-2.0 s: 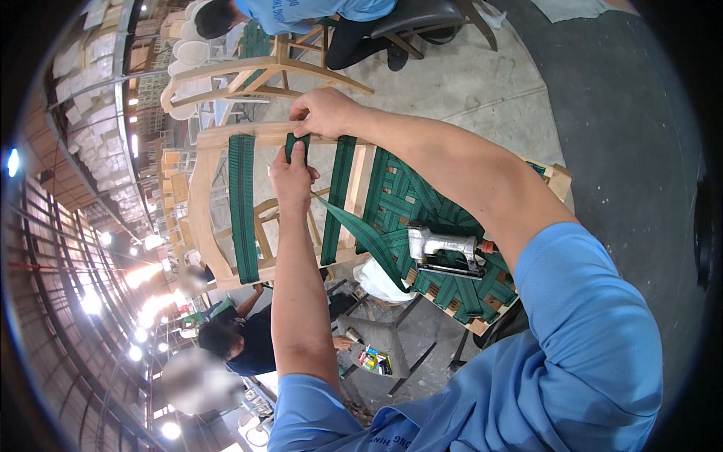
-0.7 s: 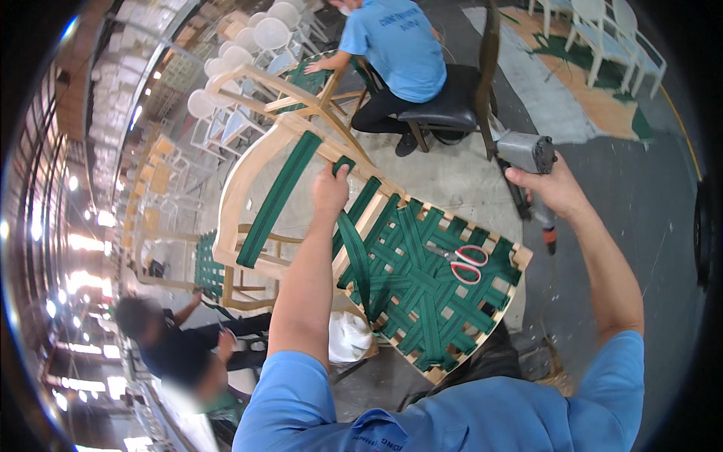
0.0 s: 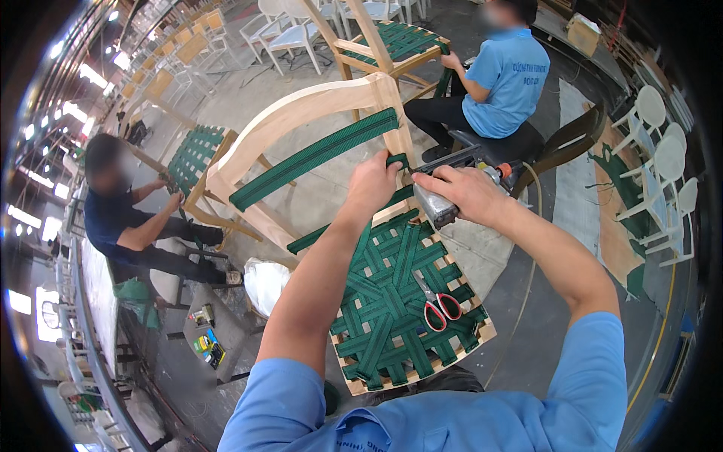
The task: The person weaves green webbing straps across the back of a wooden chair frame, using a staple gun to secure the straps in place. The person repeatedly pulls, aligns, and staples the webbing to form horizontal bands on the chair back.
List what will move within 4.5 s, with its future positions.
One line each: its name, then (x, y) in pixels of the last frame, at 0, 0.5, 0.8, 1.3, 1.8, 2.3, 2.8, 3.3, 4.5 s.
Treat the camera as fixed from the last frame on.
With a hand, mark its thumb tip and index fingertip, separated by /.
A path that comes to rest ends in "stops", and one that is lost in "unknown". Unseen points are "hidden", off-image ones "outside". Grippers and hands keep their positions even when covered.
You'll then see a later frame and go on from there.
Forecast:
silver pneumatic staple gun: (450, 190) (447, 182) (449, 184) (449, 177) (448, 176) (449, 173) (446, 171) (447, 174) (439, 276)
long green webbing strap: (395, 164) (395, 163) (397, 163) (398, 162) (397, 161) (397, 160) (398, 159) (399, 160) (375, 192)
left hand: (399, 163)/(390, 158) (397, 163)/(391, 156) (398, 163)/(392, 157) (397, 164)/(391, 156) (397, 163)/(389, 159) (397, 164)/(388, 160) (398, 164)/(391, 157) (399, 164)/(392, 157) (376, 203)/(384, 208)
right hand: (446, 206)/(416, 177) (443, 196)/(412, 173) (444, 200)/(415, 174) (443, 192)/(413, 168) (443, 190)/(413, 169) (448, 184)/(413, 166) (444, 184)/(410, 167) (446, 188)/(412, 169) (419, 284)/(401, 263)

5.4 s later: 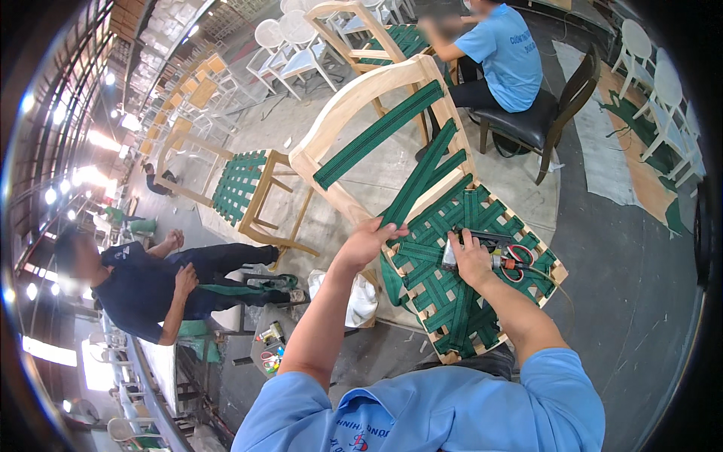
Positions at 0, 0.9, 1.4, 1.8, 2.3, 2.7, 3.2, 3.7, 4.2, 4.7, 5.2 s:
silver pneumatic staple gun: (474, 252) (475, 253) (476, 251) (475, 252) (476, 253) (483, 243) (401, 221) (392, 215) (392, 215) stops
long green webbing strap: (407, 198) (353, 201) (344, 207) (342, 207) (346, 207) (346, 208) (343, 261) (344, 264) (343, 265) stops
left hand: (395, 222)/(404, 226) (336, 212)/(335, 213) (330, 213)/(329, 219) (329, 209)/(330, 219) (331, 210)/(334, 219) (337, 210)/(339, 219) (346, 208)/(351, 209) stops
right hand: (461, 255)/(453, 232) (460, 253)/(453, 233) (462, 253)/(453, 233) (461, 254)/(452, 234) (464, 257)/(453, 233) (474, 255)/(460, 222) (403, 236)/(365, 223) (397, 228)/(360, 221) (399, 227)/(362, 221) (396, 227)/(355, 218) (397, 223)/(355, 214)

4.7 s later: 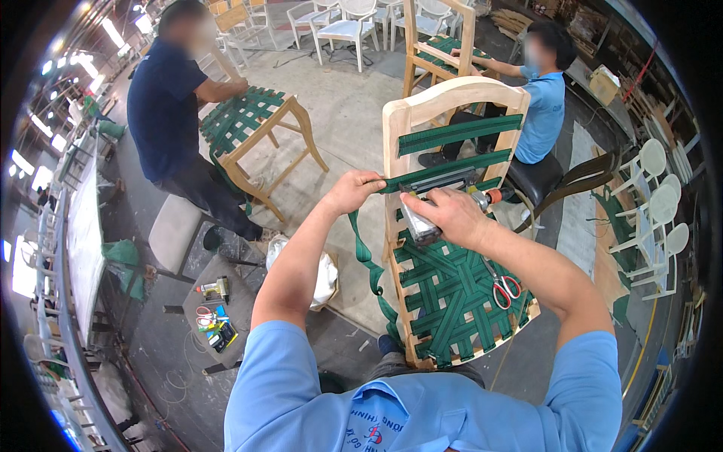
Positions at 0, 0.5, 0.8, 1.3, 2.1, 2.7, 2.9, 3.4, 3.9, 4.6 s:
silver pneumatic staple gun: (437, 206) (442, 205) (440, 202) (439, 202) (439, 205) (441, 211) (445, 225) (467, 308) (460, 319) (477, 368)
long green webbing strap: (361, 245) (361, 247) (361, 246) (361, 245) (359, 248) (363, 251) (366, 250) (382, 237) (397, 225) (397, 225)
left hand: (385, 185)/(388, 186) (386, 185)/(388, 185) (386, 186)/(387, 184) (387, 185)/(389, 184) (387, 184)/(389, 184) (389, 184)/(390, 185) (390, 183)/(390, 181) (392, 257)/(389, 251) (410, 343)/(418, 332) (470, 356)/(458, 341)
right hand: (435, 222)/(405, 197) (438, 219)/(409, 193) (440, 215)/(410, 190) (443, 214)/(412, 192) (443, 221)/(409, 198) (442, 223)/(411, 201) (443, 234)/(418, 208) (455, 276)/(454, 282) (434, 281)/(430, 283) (429, 295)/(422, 325)

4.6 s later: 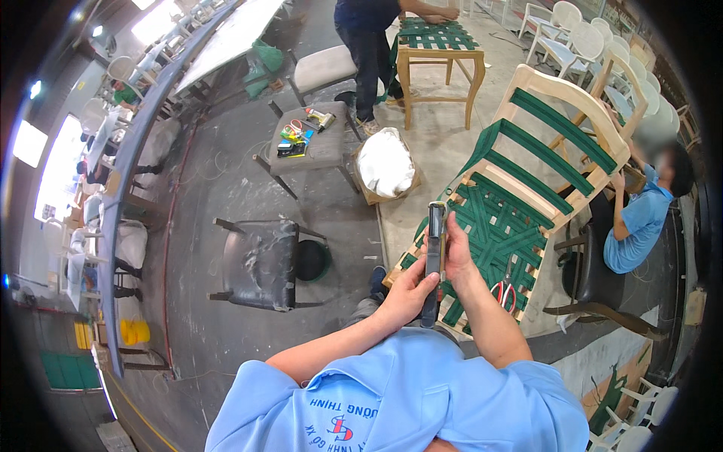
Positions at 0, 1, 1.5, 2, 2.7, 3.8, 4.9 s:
silver pneumatic staple gun: (435, 260) (471, 257) (477, 269) (469, 263) stops
red-handled scissors: (505, 290) hidden hidden hidden hidden hidden (430, 159)
long green webbing strap: (477, 153) (477, 153) (477, 153) (477, 153) (477, 153) (481, 136) (310, 230)
left hand: (436, 275)/(440, 260) (423, 263)/(416, 252) (338, 299)/(335, 293) (334, 247)/(332, 239) (456, 170)/(443, 154) (477, 131)/(483, 137) (308, 231)/(315, 232)
right hand: (454, 210)/(430, 225) (471, 232)/(469, 243) (494, 257)/(498, 262) (481, 271)/(487, 271) (543, 296)/(548, 285) (520, 105)/(507, 98) (434, 168)/(434, 143)

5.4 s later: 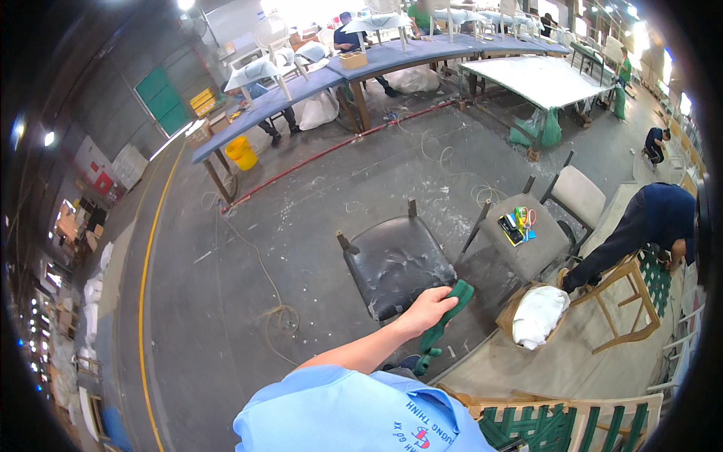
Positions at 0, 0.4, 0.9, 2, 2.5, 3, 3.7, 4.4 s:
red-handled scissors: (544, 441) outside outside stops
long green webbing strap: (452, 305) (462, 260) (499, 253) (506, 348) (511, 343) (491, 343) (487, 290) (493, 322)
left hand: (458, 300)/(458, 305) (461, 252)/(465, 253) (511, 241)/(521, 239) (493, 350)/(495, 376) (519, 346)/(514, 358) (461, 358)/(459, 360) (546, 254)/(557, 266) (549, 318)/(547, 331)
right hand: outside outside (473, 376)/(497, 362) (581, 360)/(574, 350) (517, 370)/(485, 370) (556, 346)/(553, 342) (475, 354)/(477, 352) outside

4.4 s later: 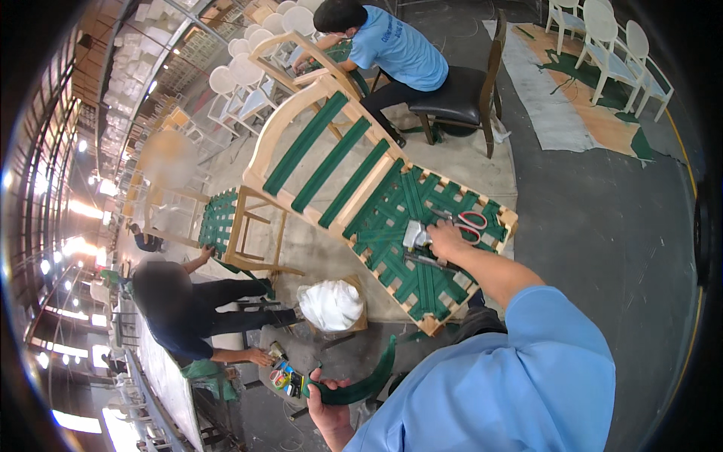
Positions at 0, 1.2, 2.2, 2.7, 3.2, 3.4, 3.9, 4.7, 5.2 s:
wooden chair frame with green webbing: (375, 201) (375, 201) (375, 201) (375, 201) (376, 199) (363, 211) (337, 253) (341, 243) (363, 269)
silver pneumatic staple gun: (427, 245) (457, 235) (429, 277) (432, 229) stops
red-handled scissors: (467, 224) (478, 204) (461, 245) (453, 264) stops
long green webbing strap: (356, 390) (325, 362) (297, 337) (297, 278) (317, 246) (314, 264) (322, 321) (321, 320) (371, 346)
left hand: (306, 388)/(315, 371) (290, 338)/(296, 331) (266, 314)/(270, 306) (265, 228)/(265, 226) (285, 185)/(286, 193) (271, 216)/(273, 223) (266, 289)/(269, 295) (277, 278)/(282, 275) (335, 319)/(340, 320)
right hand: (432, 246)/(431, 231) (462, 237)/(463, 214) (440, 275)/(443, 252) (510, 250)/(511, 255) (491, 254)/(493, 250) (484, 239)/(483, 235) (442, 190)/(443, 186) (466, 252)/(466, 255) (488, 217)/(489, 218)

